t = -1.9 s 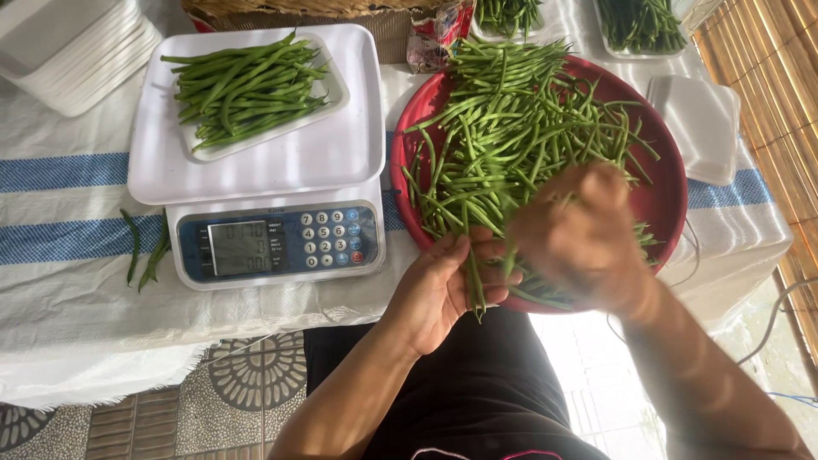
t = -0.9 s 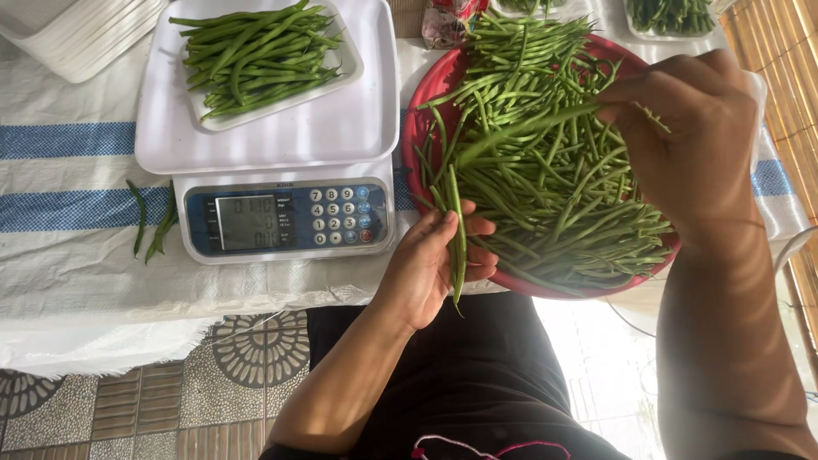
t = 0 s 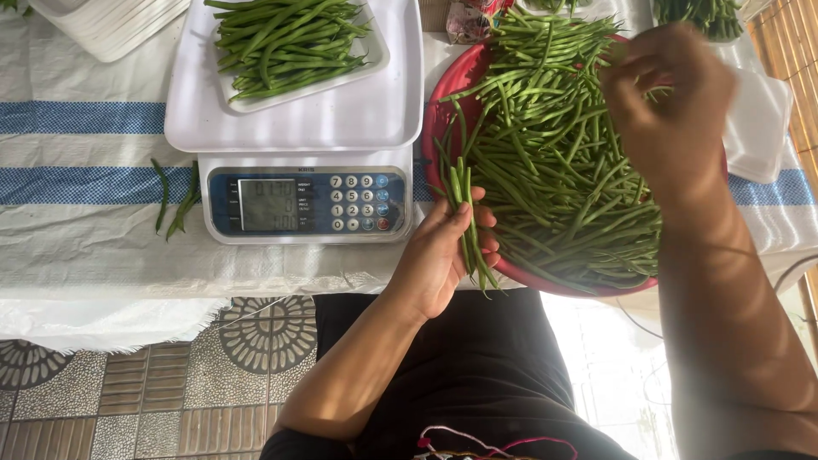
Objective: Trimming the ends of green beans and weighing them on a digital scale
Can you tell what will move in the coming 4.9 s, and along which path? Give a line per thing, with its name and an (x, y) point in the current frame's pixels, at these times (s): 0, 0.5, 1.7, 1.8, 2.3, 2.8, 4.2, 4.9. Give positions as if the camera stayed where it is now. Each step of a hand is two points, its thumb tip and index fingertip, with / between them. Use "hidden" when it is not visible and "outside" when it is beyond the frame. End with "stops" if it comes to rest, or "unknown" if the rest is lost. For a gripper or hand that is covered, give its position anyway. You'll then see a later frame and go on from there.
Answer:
handful of green beans: (468, 227) (476, 223) (443, 225) (447, 224) (435, 227) (456, 239) (347, 261) (232, 73)
left hand: (467, 207)/(483, 194) (470, 203)/(483, 188) (440, 208)/(447, 194) (445, 208)/(451, 194) (429, 210)/(435, 198) (447, 217)/(456, 206) (351, 260)/(351, 238) (219, 258)/(195, 211)
right hand: (616, 68)/(617, 60) (507, 240)/(529, 237) (577, 171)/(578, 172) (570, 185)/(574, 185) (494, 219)/(503, 223) (557, 128)/(554, 125) (372, 250)/(360, 268) (262, 70)/(246, 51)

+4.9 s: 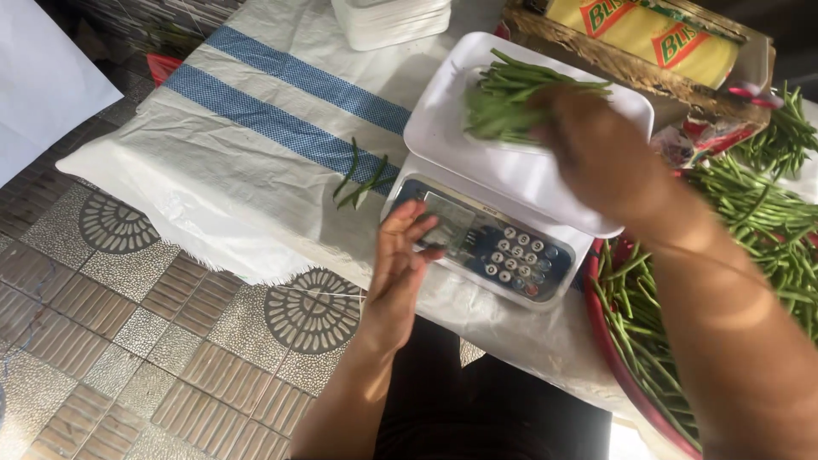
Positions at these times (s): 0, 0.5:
handful of green beans: (509, 115) (532, 75)
left hand: (424, 257)/(413, 206) (370, 237)/(373, 202)
right hand: (539, 125)/(530, 104) (559, 80)/(563, 57)

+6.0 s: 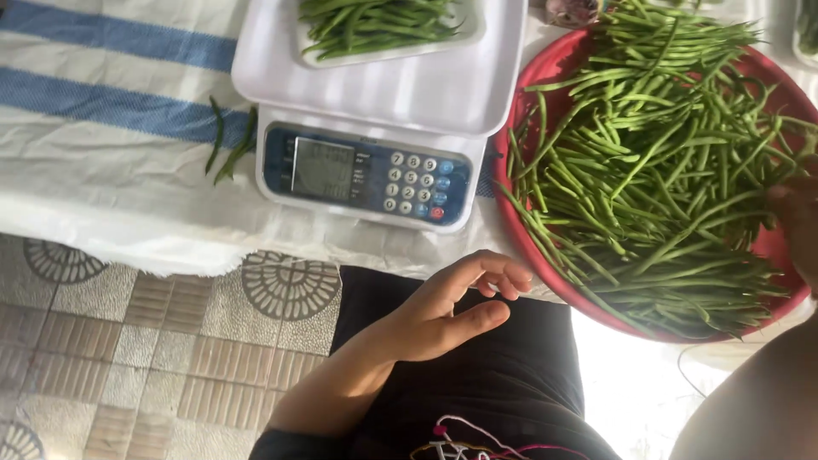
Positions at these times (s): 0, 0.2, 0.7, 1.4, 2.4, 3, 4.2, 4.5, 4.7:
small bunch of green beans: hidden (773, 184) outside outside (559, 235) (561, 252) (601, 216) (597, 218) (604, 224)
left hand: (507, 311)/(524, 280) (516, 315)/(535, 289) (532, 320)/(548, 291) (524, 314)/(536, 286) (558, 244)/(570, 241) (567, 253)/(575, 259) (595, 210)/(617, 202) (590, 211)/(610, 197) (596, 216)/(617, 191)
right hand: (770, 195)/(763, 181) (757, 189)/(783, 198) outside outside (724, 239)/(798, 192) (783, 237)/(779, 230) (646, 282)/(649, 284) (650, 275)/(650, 268) (665, 264)/(672, 268)

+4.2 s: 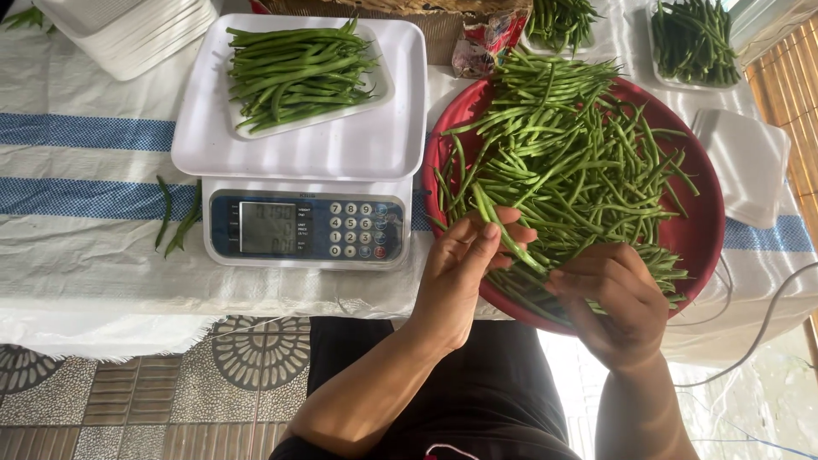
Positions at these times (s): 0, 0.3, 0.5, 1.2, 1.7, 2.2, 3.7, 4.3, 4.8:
small bunch of green beans: (504, 233) (500, 235) (511, 239) (527, 288) (520, 261) (519, 185) (519, 212) (421, 212) (249, 215)
left hand: (496, 228)/(515, 218) (490, 229)/(509, 215) (497, 233)/(515, 209) (524, 272)/(542, 262) (526, 254)/(535, 252) (521, 166)/(530, 160) (510, 189)/(532, 177) (411, 240)/(439, 235) (253, 240)/(247, 199)
right hand: (551, 283)/(554, 284) (554, 276)/(553, 270) (569, 265)/(575, 268) (544, 264)/(533, 254) (613, 207)/(617, 197) (699, 152)/(703, 144) (568, 217)/(557, 230) (440, 243)/(433, 237) (264, 208)/(259, 219)

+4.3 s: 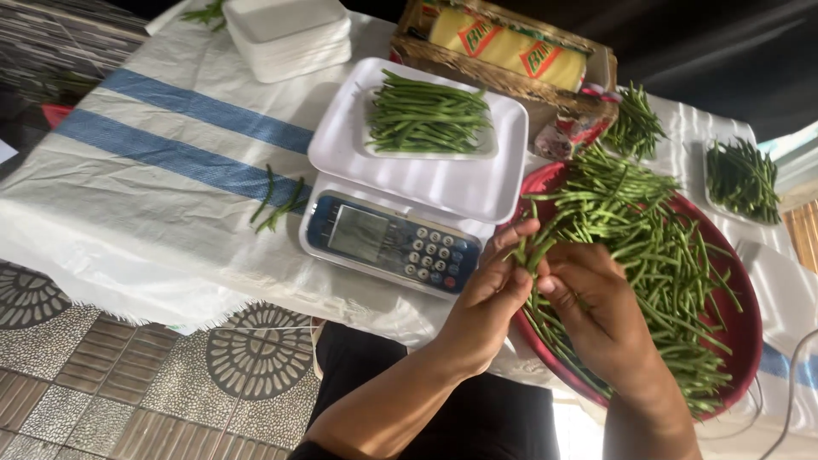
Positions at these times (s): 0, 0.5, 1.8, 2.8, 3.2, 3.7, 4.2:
small bunch of green beans: (534, 253) (389, 216) (416, 114) hidden hidden hidden hidden
left hand: (527, 273)/(545, 276) (386, 238)/(387, 203) (285, 227)/(271, 222) (284, 230)/(271, 225) (283, 230)/(272, 226) (281, 231)/(273, 227) (288, 231)/(280, 226)
right hand: (544, 283)/(533, 278) (409, 214)/(394, 222) (430, 106)/(424, 75) (460, 59)/(455, 36) (456, 69)/(473, 57) (431, 168)/(394, 49) (432, 174)/(380, 59)

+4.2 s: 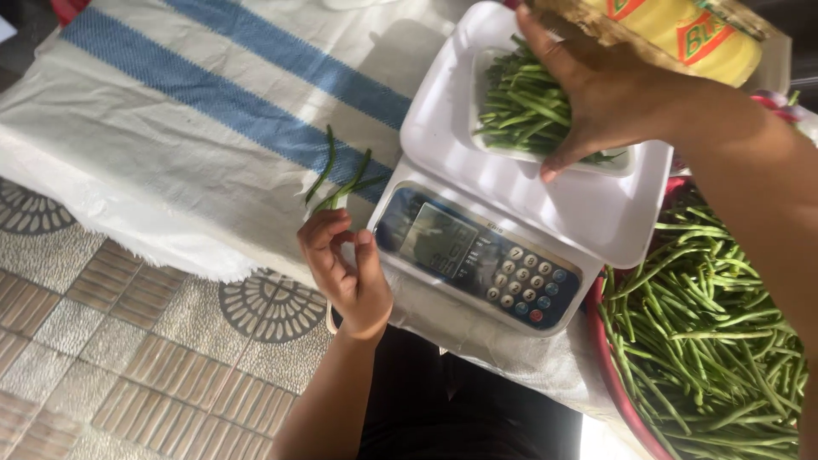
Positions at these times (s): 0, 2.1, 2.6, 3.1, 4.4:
white foam tray of green beans: (552, 110) (718, 15) (730, 19) (775, 45) (775, 47)
right hand: (547, 182)/(519, 9) outside outside (733, 14)/outside (739, 11)/outside

